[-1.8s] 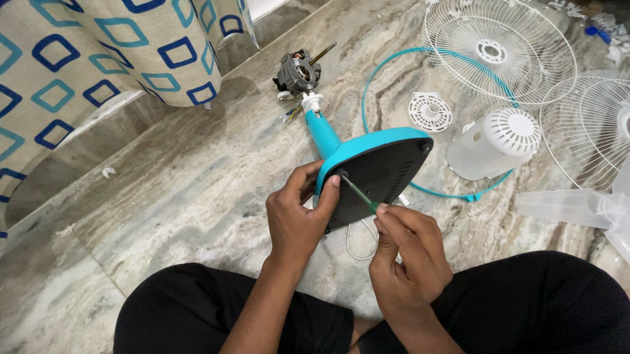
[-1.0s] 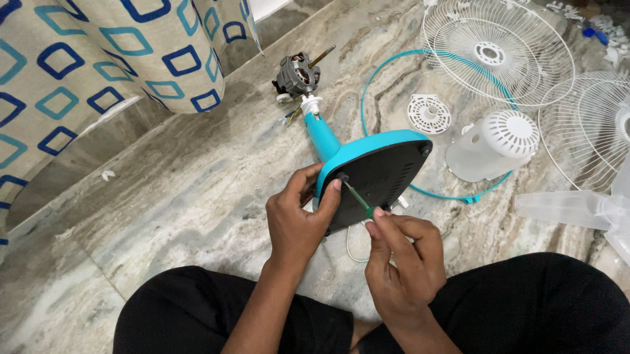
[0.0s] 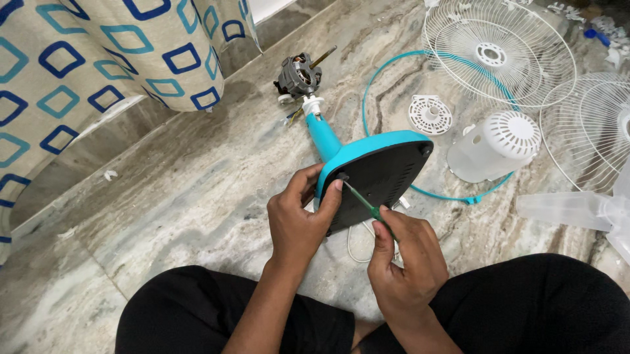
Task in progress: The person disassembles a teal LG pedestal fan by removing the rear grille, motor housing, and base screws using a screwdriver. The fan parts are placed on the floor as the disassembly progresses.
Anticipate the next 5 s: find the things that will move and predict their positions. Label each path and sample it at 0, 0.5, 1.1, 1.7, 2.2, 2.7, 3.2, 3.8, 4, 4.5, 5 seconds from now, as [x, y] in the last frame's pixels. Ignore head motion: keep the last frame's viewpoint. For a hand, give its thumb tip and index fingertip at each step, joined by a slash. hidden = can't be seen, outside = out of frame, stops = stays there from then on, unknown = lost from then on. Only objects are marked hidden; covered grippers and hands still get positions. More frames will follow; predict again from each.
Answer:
green screwdriver: [375, 211] [374, 213] [372, 211] [365, 206] [375, 214] [376, 212] [370, 221] [391, 212] [381, 208] [375, 202] [390, 203]
left hand: [339, 182]/[325, 166] [338, 181]/[326, 166] [339, 182]/[327, 165] [342, 186]/[327, 167] [335, 182]/[327, 166] [337, 182]/[327, 166] [337, 180]/[327, 165] [328, 180]/[326, 162] stops
right hand: [376, 220]/[383, 209] [375, 221]/[385, 215] [372, 224]/[377, 216] [367, 222]/[367, 212] [382, 217]/[387, 199] [370, 215]/[386, 209] [360, 225]/[370, 219] [352, 196]/[364, 181] [341, 185]/[358, 173] [347, 181]/[350, 169] [350, 184]/[358, 172]

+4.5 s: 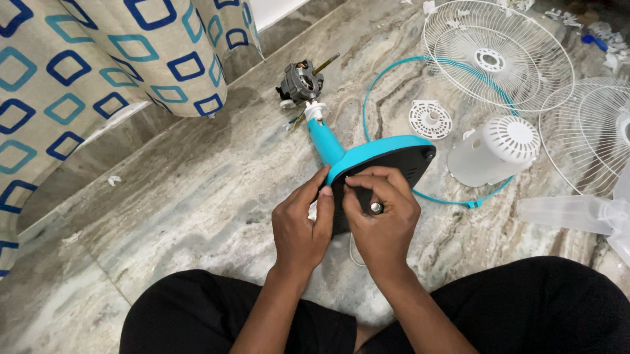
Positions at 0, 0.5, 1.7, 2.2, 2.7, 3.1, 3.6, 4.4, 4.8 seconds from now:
teal fan base with neck and motor: [368, 164] [367, 166] [390, 157] [348, 170] [342, 171] stops
green screwdriver: [376, 207] [390, 209] [405, 219] [380, 223] [370, 225] [346, 230] [330, 235] stops
small black rubber foot with screw: [348, 184] [354, 183] [382, 184] [349, 200] [335, 208] [307, 222] [291, 228] stops
left hand: [328, 188]/[326, 166] [328, 188]/[325, 166] [364, 196]/[358, 156] [311, 203]/[308, 163] [288, 205]/[278, 175] [296, 227]/[297, 223] [284, 233]/[283, 233] [282, 236]/[282, 235] [285, 232]/[290, 235]
right hand: [348, 187]/[352, 175] [351, 190]/[359, 178] [388, 190]/[386, 179] [352, 204]/[350, 194] [337, 213]/[337, 202] [309, 227]/[311, 214] [294, 238]/[295, 219] [288, 237]/[292, 223] [288, 238]/[292, 223]

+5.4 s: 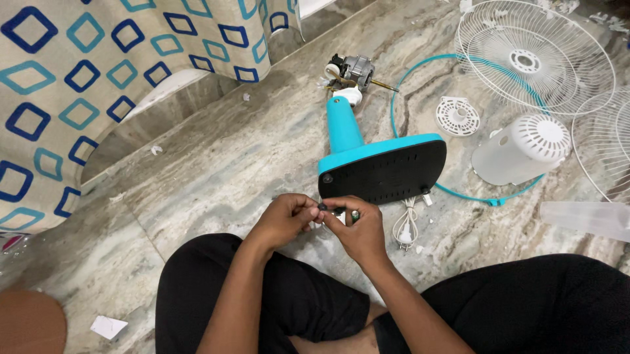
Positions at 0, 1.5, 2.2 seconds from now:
green screwdriver: [354, 216] [351, 229] [351, 228]
right hand: [321, 215]/[324, 201] [332, 209]/[324, 211] [330, 213]/[325, 212]

